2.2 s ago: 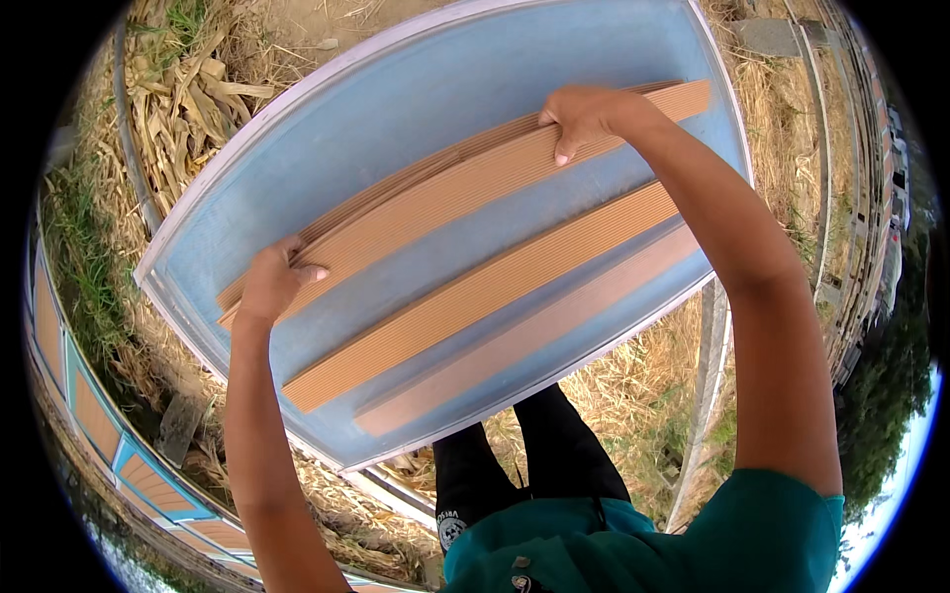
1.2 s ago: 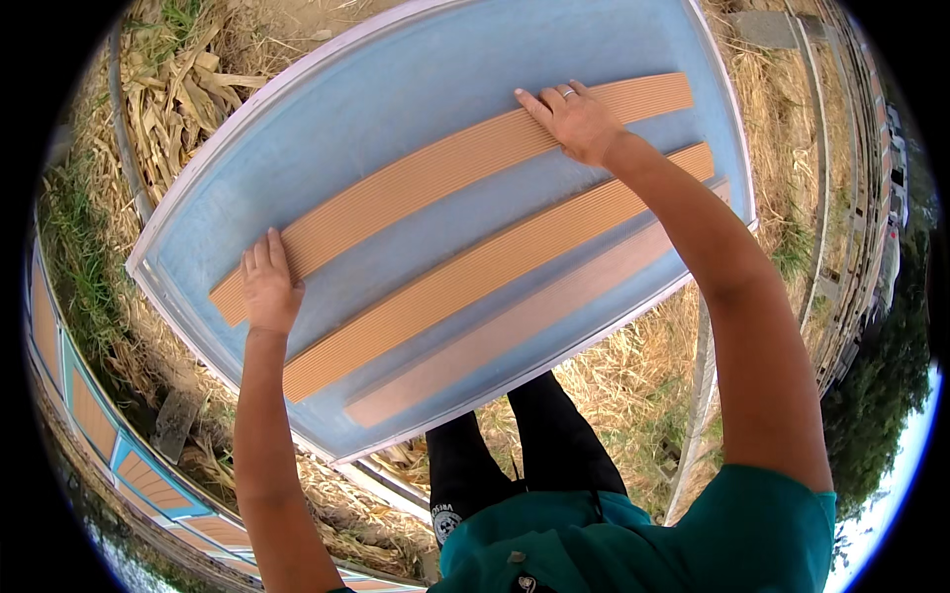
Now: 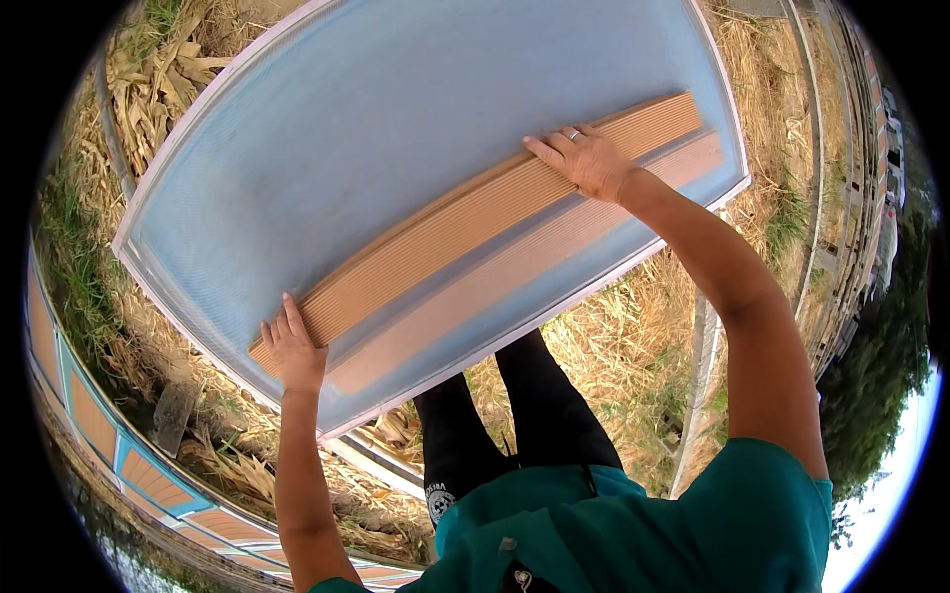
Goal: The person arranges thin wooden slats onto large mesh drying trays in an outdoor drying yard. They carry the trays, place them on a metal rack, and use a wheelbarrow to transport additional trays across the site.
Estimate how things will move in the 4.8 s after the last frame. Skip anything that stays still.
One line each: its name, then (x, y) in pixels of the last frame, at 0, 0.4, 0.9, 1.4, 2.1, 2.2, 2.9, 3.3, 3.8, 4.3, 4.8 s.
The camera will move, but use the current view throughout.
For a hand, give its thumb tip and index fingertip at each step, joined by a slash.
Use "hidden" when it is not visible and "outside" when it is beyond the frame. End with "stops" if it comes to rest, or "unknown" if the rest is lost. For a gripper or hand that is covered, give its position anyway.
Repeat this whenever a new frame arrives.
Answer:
bundle of thin orange-brown slats: (463, 222) (494, 204) (506, 194) (489, 209) (434, 237) (446, 229) (446, 229) (428, 243) (411, 257) (455, 305) (477, 336)
stacked pink-framed mesh drying trays: (438, 166) (438, 166) (438, 166) (438, 166) (438, 166) (438, 166) (430, 170) (424, 173) (417, 192) (418, 224) (425, 132)
left hand: (322, 341)/(288, 291) (293, 344)/(239, 332) (242, 360)/(251, 364) (335, 355)/(287, 301) (336, 357)/(284, 328) (343, 368)/(296, 344) (418, 373)/(423, 363) (430, 377)/(425, 360) (432, 383)/(426, 365) (480, 462)/(478, 435) (438, 445)/(443, 416)
right hand: (576, 180)/(531, 140) (586, 165)/(588, 104) (691, 82)/(687, 98) (568, 191)/(535, 131) (547, 207)/(505, 152) (550, 213)/(516, 154) outside outside outside outside outside

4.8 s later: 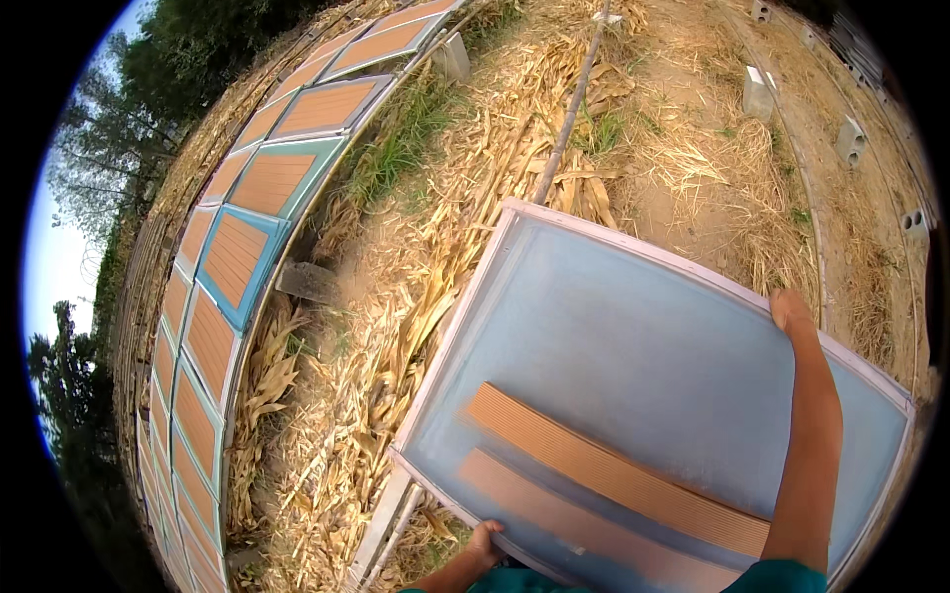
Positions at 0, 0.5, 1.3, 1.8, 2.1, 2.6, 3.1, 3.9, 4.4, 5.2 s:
bundle of thin orange-brown slats: (631, 485) (646, 493) outside outside outside outside hidden hidden hidden hidden
stacked pink-framed mesh drying trays: (646, 393) (648, 289) (353, 500) outside outside outside outside outside outside outside
left hand: (501, 527)/(513, 521) (471, 573)/(487, 546) outside outside outside outside unknown
right hand: (777, 285)/(781, 300) (783, 132)/(783, 141) (188, 443)/(202, 410) outside outside unknown

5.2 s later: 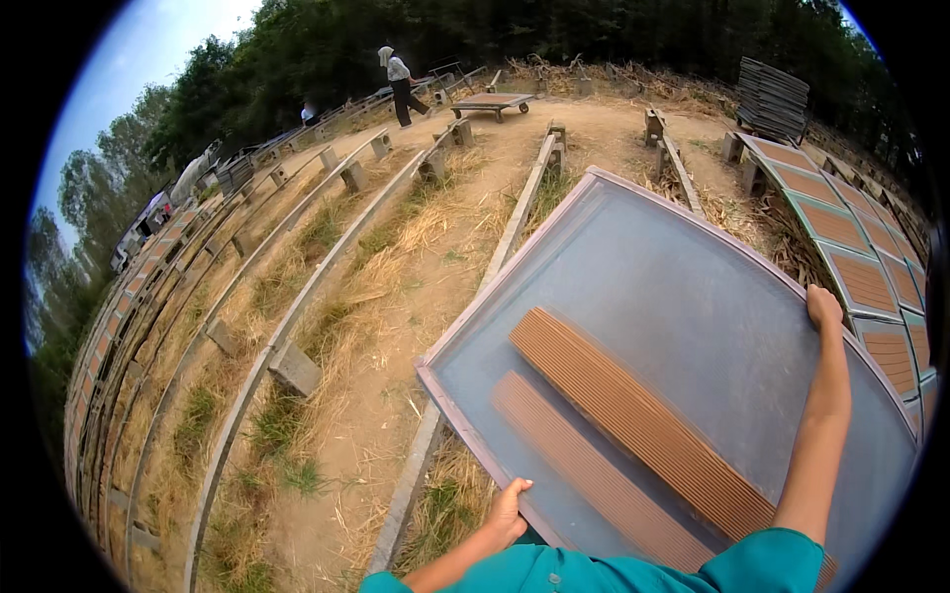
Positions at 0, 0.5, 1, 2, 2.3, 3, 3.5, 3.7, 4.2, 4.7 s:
bundle of thin orange-brown slats: (653, 442) (672, 279) (662, 195) (632, 125) (628, 112) (609, 93) (603, 84) (598, 80) (578, 71) (558, 66)
stacked pink-framed mesh drying trays: (683, 378) (686, 238) (676, 170) (639, 114) (634, 103) (612, 86) (606, 78) (599, 75) (577, 66) (552, 62)
short narrow orange-brown slat: hidden hidden hidden (623, 118) (618, 106) (600, 90) (596, 81) (589, 78) (570, 70) (547, 66)
left hand: (531, 487)/(533, 482) (575, 304)/(575, 311) (596, 202)/(596, 211) (596, 127)/(596, 133) (597, 114)/(597, 119) (584, 94)/(584, 98) (582, 85)/(583, 90) (580, 82)/(580, 86) (565, 75)/(566, 78) (551, 72)/(551, 74)
right hand: (814, 290)/(815, 297) (753, 182)/(757, 193) (735, 149)/(739, 157) (685, 102)/(689, 107) (671, 91)/(675, 96) (644, 76)/(649, 80) (631, 67)/(635, 71) (621, 64)/(625, 67) (594, 55)/(597, 57) (558, 51)/(559, 53)

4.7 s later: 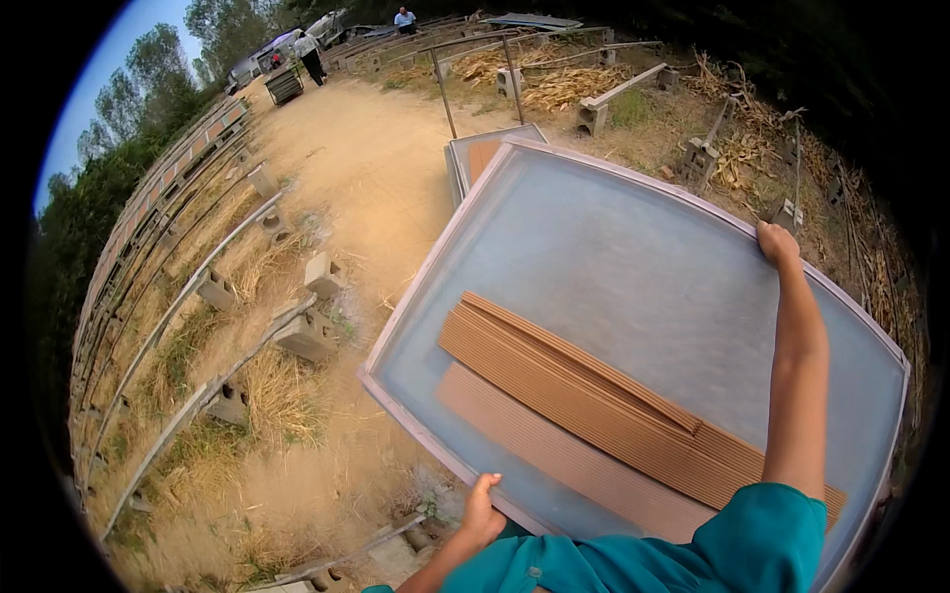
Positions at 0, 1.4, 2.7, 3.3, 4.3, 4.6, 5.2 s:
bundle of thin orange-brown slats: (623, 427) (402, 146) (440, 110) (447, 107) (461, 120) (465, 132) (474, 143)
stacked pink-framed mesh drying trays: (646, 341) (412, 120) (456, 95) (462, 94) (488, 112) (492, 129) (498, 143)
short narrow orange-brown slat: (579, 363) (378, 137) (439, 96) (452, 91) (469, 109) (471, 124) (483, 135)
left hand: (497, 476)/(503, 470) (343, 186)/(349, 191) (390, 125)/(395, 132) (397, 111)/(401, 117) (417, 115)/(421, 123) (419, 123)/(423, 132) (431, 132)/(433, 140)
right hand: (764, 228)/(765, 237) (468, 63)/(477, 69) (537, 54)/(544, 58) (556, 56)/(566, 65) (576, 106)/(584, 117) (571, 132)/(575, 143) (562, 156)/(563, 167)

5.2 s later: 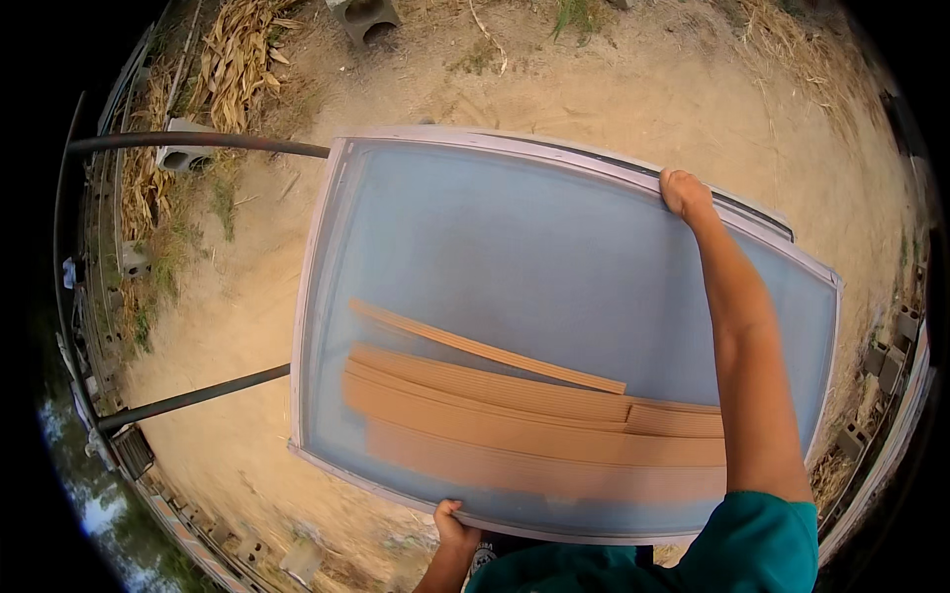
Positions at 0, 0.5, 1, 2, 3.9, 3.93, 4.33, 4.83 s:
bundle of thin orange-brown slats: (572, 420) (560, 351) (581, 348) (547, 353) (551, 348) (552, 349) (555, 345) (591, 347)
stacked pink-framed mesh drying trays: (572, 334) (555, 298) (570, 297) (585, 310) stops
short narrow orange-brown slat: (482, 351) (494, 301) (507, 302) (488, 297) (489, 318) (490, 318) (504, 321) (530, 320)
left hand: (458, 503)/(466, 487) (476, 441)/(480, 426) (482, 432)/(483, 420) (482, 363)/(483, 372) (484, 352)/(485, 359) (483, 351)/(484, 359) (485, 352)/(485, 364) (514, 365)/(532, 317)
right hand: (668, 171)/(673, 185) (648, 141)/(654, 143) (642, 147)/(646, 154) (535, 302)/(531, 298) (530, 323)/(531, 321) (529, 322)/(530, 320) (549, 360)/(557, 317) (609, 371)/(608, 335)

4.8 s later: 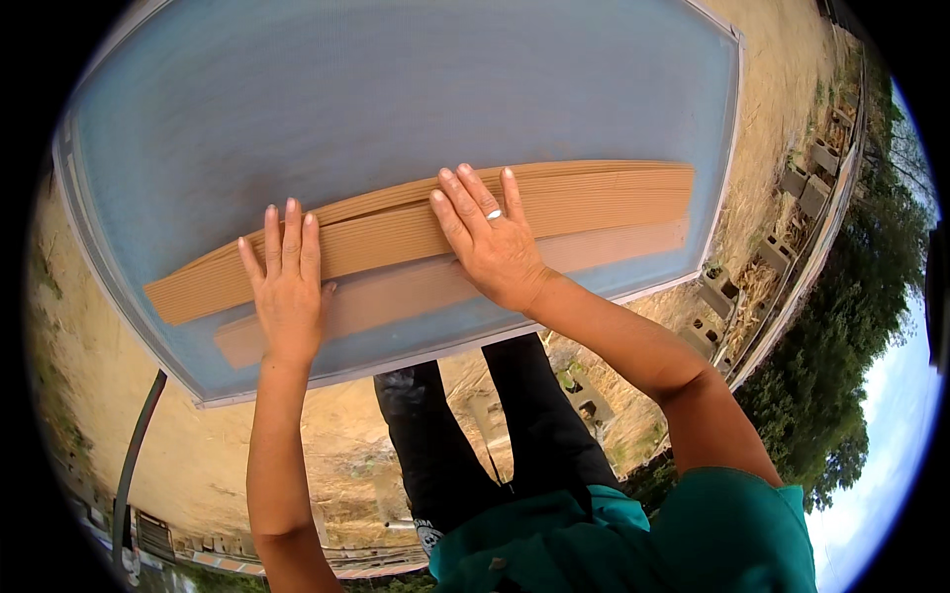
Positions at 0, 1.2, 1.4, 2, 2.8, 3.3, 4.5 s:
bundle of thin orange-brown slats: (423, 219) (452, 212) (457, 213) (448, 216) (419, 219) (420, 217) (376, 228)
short narrow orange-brown slat: (312, 216) (312, 211) (314, 199) (321, 215) (292, 227) (296, 224) (269, 228)
left hand: (325, 285)/(309, 215) (311, 211)/(309, 203) (314, 237)/(295, 201) (296, 218)/(291, 212) (258, 237)/(259, 237) (269, 228)/(270, 226) (276, 227)/(269, 219)
right hand: (465, 245)/(444, 194) (512, 185)/(512, 172) (538, 236)/(537, 180) (557, 221)/(544, 186) (554, 215)/(542, 179) (543, 209)/(528, 171) (417, 262)/(388, 197)

